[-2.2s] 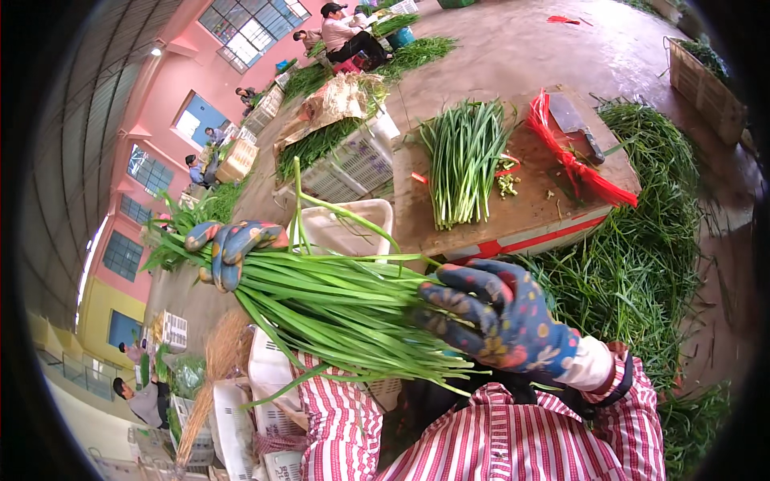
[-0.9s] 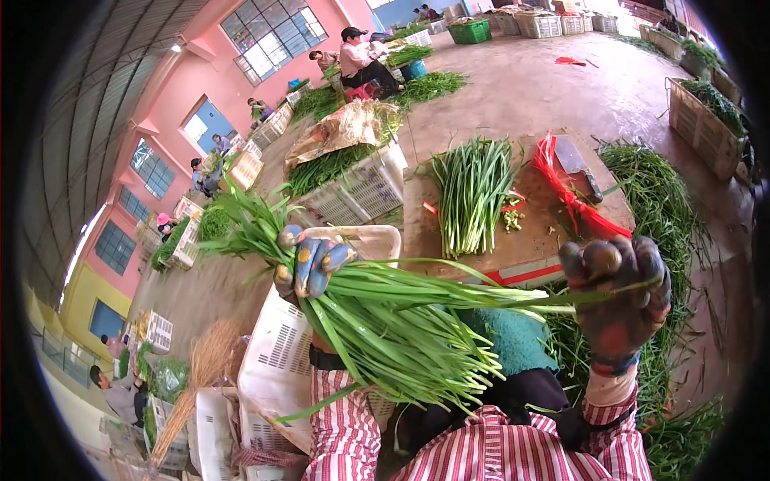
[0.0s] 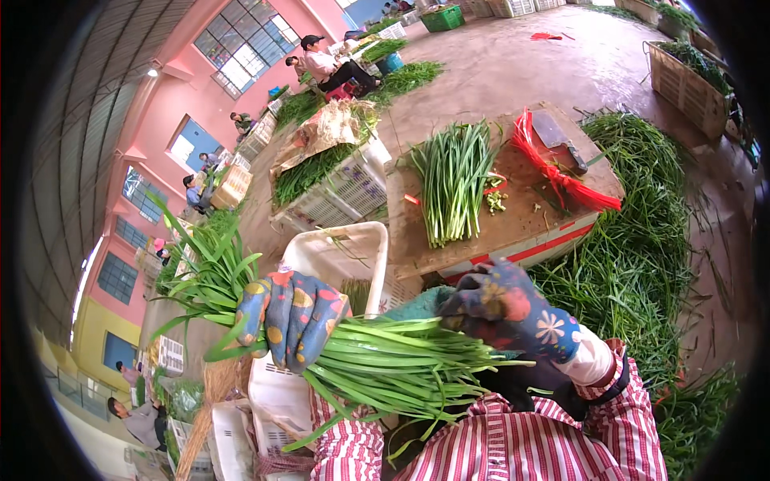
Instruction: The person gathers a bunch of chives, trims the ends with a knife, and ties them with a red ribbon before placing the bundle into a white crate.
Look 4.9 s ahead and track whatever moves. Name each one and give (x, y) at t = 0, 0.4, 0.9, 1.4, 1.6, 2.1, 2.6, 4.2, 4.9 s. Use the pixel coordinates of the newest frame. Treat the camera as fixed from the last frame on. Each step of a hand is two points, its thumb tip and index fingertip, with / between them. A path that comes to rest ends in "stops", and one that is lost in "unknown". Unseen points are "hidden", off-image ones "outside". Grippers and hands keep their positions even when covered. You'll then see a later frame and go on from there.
bunch of green chives: (337, 343) (313, 315) (329, 328) (335, 346) (327, 351) (339, 336) (344, 309) (427, 265) (407, 277)
left hand: (249, 342)/(242, 343) (205, 318)/(194, 296) (212, 313)/(207, 295) (199, 330)/(196, 341) (197, 333)/(194, 344) (218, 317)/(203, 300) (240, 267)/(241, 260) (458, 324)/(470, 302) (422, 313)/(435, 302)
right hand: (461, 325)/(453, 310) (624, 313)/(630, 306) (506, 306)/(487, 285) (481, 358)/(465, 344) (477, 357)/(469, 339) (474, 359)/(460, 338) (546, 328)/(549, 331) (435, 231)/(415, 249) (451, 317)/(445, 289)

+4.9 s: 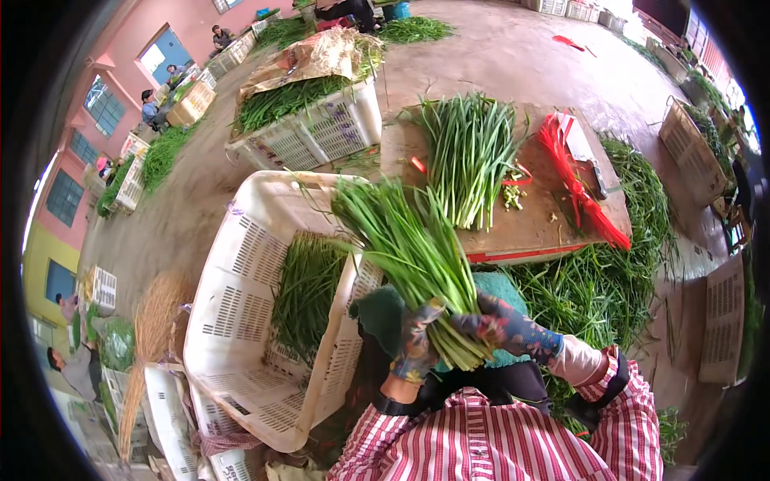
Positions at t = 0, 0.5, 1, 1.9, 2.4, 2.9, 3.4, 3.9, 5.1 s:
bunch of green chives: (415, 262) (366, 224) (458, 159) (478, 148) (464, 153) (464, 153) hidden hidden hidden
left hand: (424, 309)/(435, 295) (387, 282)/(395, 269) (446, 190)/(430, 175) (493, 197)/(461, 143) (482, 199)/(449, 145) (476, 191)/(442, 141) (263, 268)/(260, 251) (346, 283)/(335, 272) (381, 262)/(368, 251)
right hand: (465, 326)/(457, 287) (415, 291)/(413, 260) (487, 192)/(482, 203) (508, 207)/(511, 207) (448, 270)/(440, 260) (460, 286)/(453, 271) (428, 295)/(422, 282) (396, 280)/(386, 271) unknown

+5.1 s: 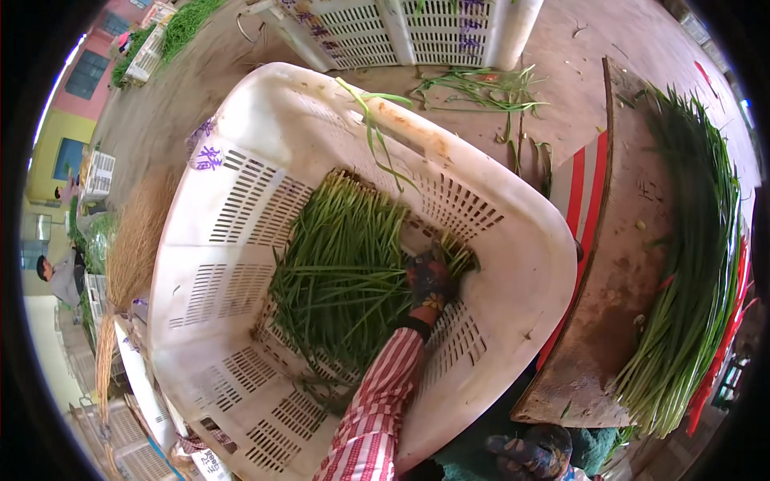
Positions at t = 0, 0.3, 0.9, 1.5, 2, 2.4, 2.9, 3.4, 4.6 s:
bunch of green chives: (419, 295) (410, 292) (399, 273) (420, 262) (406, 278) (407, 282) (251, 344) outside hidden
left hand: (449, 266)/(437, 243) (436, 279)/(423, 259) (417, 265)/(404, 244) (438, 245)/(417, 226) (434, 262)/(422, 252) (433, 276)/(419, 263) (212, 329)/(178, 302) outside unknown

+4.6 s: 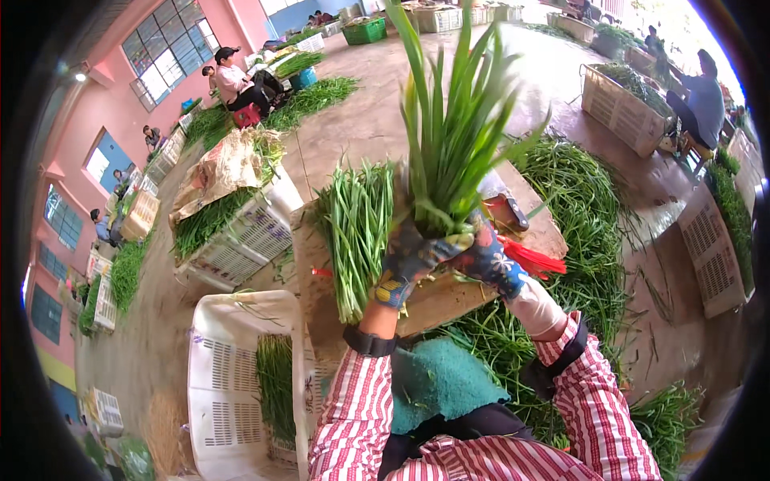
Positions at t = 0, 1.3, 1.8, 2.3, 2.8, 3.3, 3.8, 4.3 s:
bunch of green chives: (445, 162) (401, 317) (419, 351) (416, 368) (399, 339) (392, 330) (375, 338) (403, 338)
left hand: (471, 246)/(431, 192) (306, 306)/(313, 311) (318, 341)/(329, 324) (291, 344)/(299, 338) (288, 338)/(292, 338) (282, 331)/(282, 335) (257, 321)/(252, 329) (297, 331)/(304, 324)
right hand: (438, 250)/(445, 201) (550, 326)/(546, 309) (530, 378)/(536, 325) (503, 383)/(505, 358) (511, 383)/(514, 373) (531, 363)/(534, 360) (497, 375)/(476, 355) (498, 356)/(479, 344)

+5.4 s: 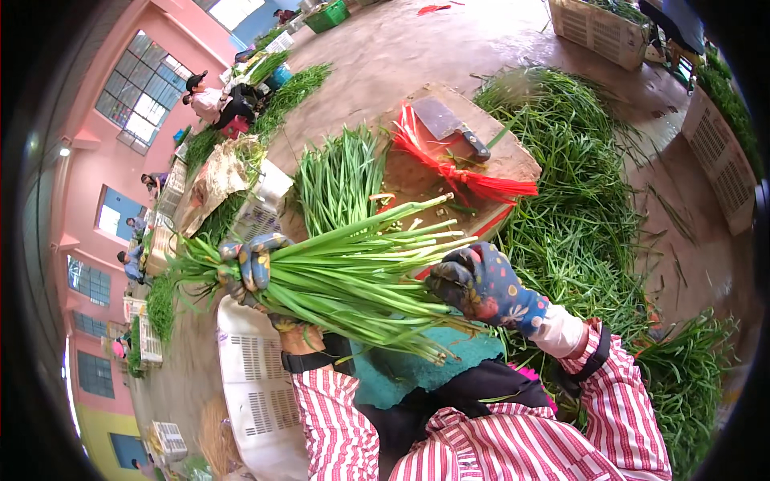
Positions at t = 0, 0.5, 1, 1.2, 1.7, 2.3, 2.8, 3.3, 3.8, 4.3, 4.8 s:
bunch of green chives: (334, 277) (309, 285) (311, 281) (314, 282) (331, 275) (328, 282) (333, 284) (310, 281) (307, 274) (285, 279) (372, 187)
left hand: (222, 271)/(231, 255) (223, 257)/(228, 245) (232, 247)/(239, 238) (239, 244)/(247, 241) (231, 249)/(239, 241) (228, 261)/(235, 251) (235, 258)/(243, 253) (215, 256)/(219, 249) (203, 254)/(209, 251) (195, 250)/(200, 247) (372, 203)/(360, 186)
right hand: (444, 288)/(434, 274) (505, 303)/(496, 279) (440, 309)/(432, 297) (475, 316)/(468, 303) (479, 316)/(469, 313) (477, 314)/(445, 314) (451, 328)/(437, 323) (559, 308)/(570, 299) (422, 348)/(404, 328) (531, 312)/(535, 267) (400, 262)/(382, 240)

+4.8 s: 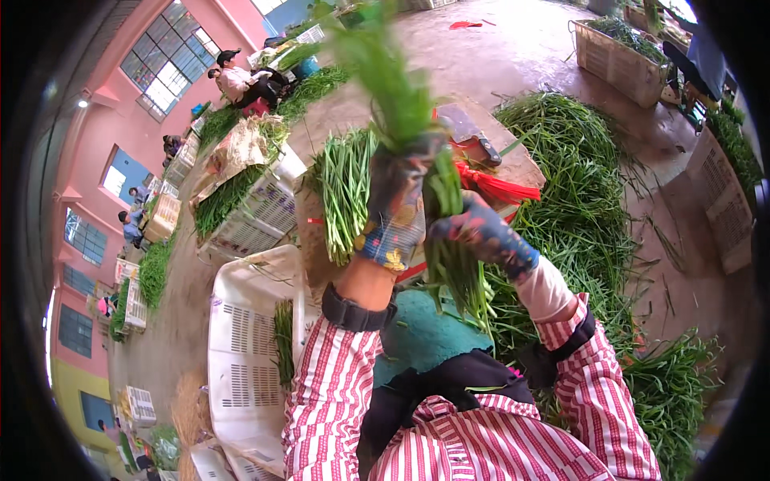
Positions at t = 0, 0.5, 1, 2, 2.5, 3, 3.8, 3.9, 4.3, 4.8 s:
bunch of green chives: (421, 156) (473, 233) (415, 227) (421, 229) (453, 224) (462, 233) (459, 233) (453, 237) (457, 240) (462, 238)
left hand: (420, 167)/(412, 152) (416, 237)/(447, 215) (420, 273)/(441, 254) (417, 276)/(425, 255) (442, 242)/(474, 232) (471, 257)/(482, 249) (472, 254)/(480, 250) (470, 256)/(478, 251) (464, 259)/(479, 254) (471, 255)/(485, 250)
right hand: (432, 224)/(418, 206) (493, 184)/(451, 185) (457, 210)/(450, 190) (456, 307)/(453, 288) (492, 268)/(466, 287) (489, 274)/(489, 276) (554, 285)/(565, 262) (527, 287)/(539, 250) (513, 242)/(503, 247) (523, 249)/(515, 244)

